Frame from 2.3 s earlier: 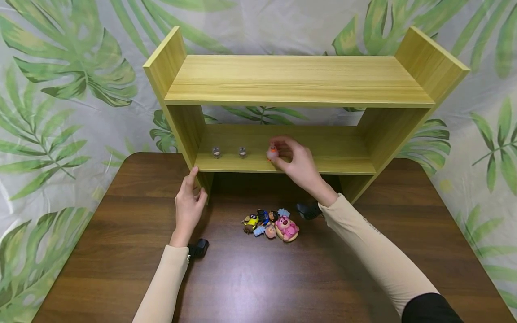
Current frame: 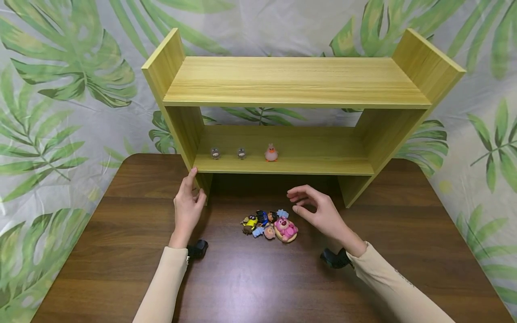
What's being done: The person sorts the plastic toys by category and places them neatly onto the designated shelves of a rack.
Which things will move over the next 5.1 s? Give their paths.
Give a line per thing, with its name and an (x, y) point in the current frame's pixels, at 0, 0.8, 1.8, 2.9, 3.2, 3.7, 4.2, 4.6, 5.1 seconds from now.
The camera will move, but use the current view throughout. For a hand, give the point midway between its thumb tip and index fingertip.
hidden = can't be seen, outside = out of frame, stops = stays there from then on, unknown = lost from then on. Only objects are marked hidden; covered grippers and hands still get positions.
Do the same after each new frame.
pink bear toy on a yellow base: (286, 231) (286, 231) (286, 230) (289, 226) (291, 223) (294, 214) (300, 205) (302, 198) (304, 187)
right hand: (294, 200) (290, 218) (287, 226) (291, 225) (292, 221) (294, 213) (300, 204) (303, 197) (306, 186)

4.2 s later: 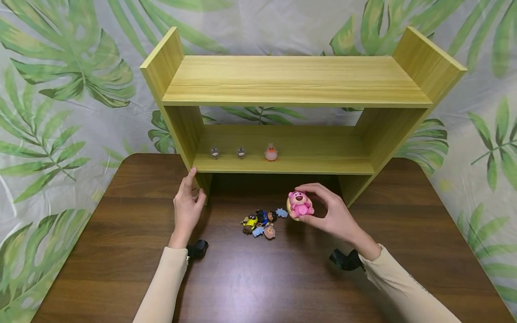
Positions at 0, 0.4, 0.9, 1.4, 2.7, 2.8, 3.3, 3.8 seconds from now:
pink bear toy on a yellow base: (300, 205) (302, 198) (304, 187) (305, 177) (307, 152) stops
right hand: (300, 204) (303, 197) (306, 186) (307, 175) (309, 150) stops

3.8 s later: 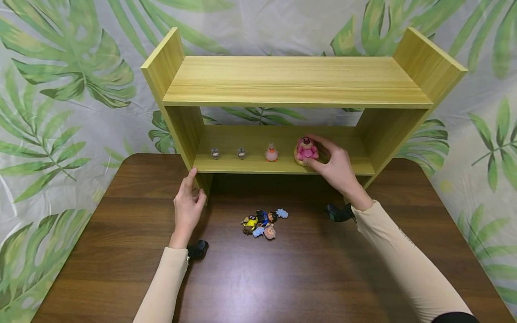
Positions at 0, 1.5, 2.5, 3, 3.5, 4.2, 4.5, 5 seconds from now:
right hand: (308, 148) (328, 156) (306, 189) (295, 204) (282, 217) (271, 229) (275, 230) (279, 233)

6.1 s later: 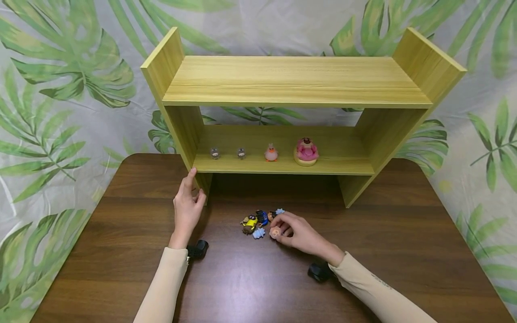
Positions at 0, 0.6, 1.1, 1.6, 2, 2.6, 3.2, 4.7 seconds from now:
peach sheep figurine: (275, 232) (283, 220) (293, 210) (301, 201) (311, 192) (325, 179) (333, 168) (341, 155)
right hand: (276, 232) (284, 220) (293, 211) (302, 202) (313, 191) (328, 179) (335, 168) (344, 153)

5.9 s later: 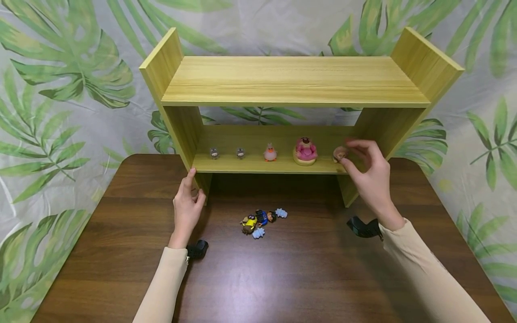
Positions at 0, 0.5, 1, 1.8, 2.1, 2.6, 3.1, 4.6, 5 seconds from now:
right hand: (348, 152) (340, 164) (324, 180) (298, 202) (291, 210) (285, 214) stops

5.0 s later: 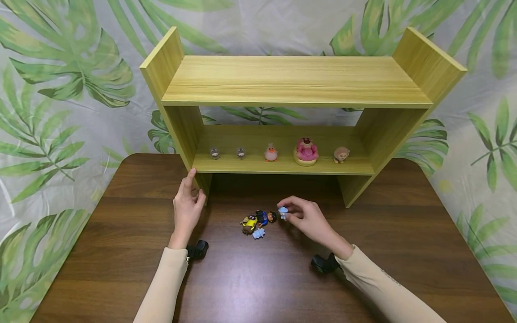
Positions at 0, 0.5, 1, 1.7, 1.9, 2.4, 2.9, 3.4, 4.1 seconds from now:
light blue cloud-headed figurine: (283, 212) (283, 207) (284, 202) (278, 187) (275, 183) (268, 173) (262, 162) (255, 151) (240, 125)
right hand: (285, 210) (283, 206) (285, 202) (281, 188) (278, 184) (270, 174) (264, 164) (257, 150) (242, 126)

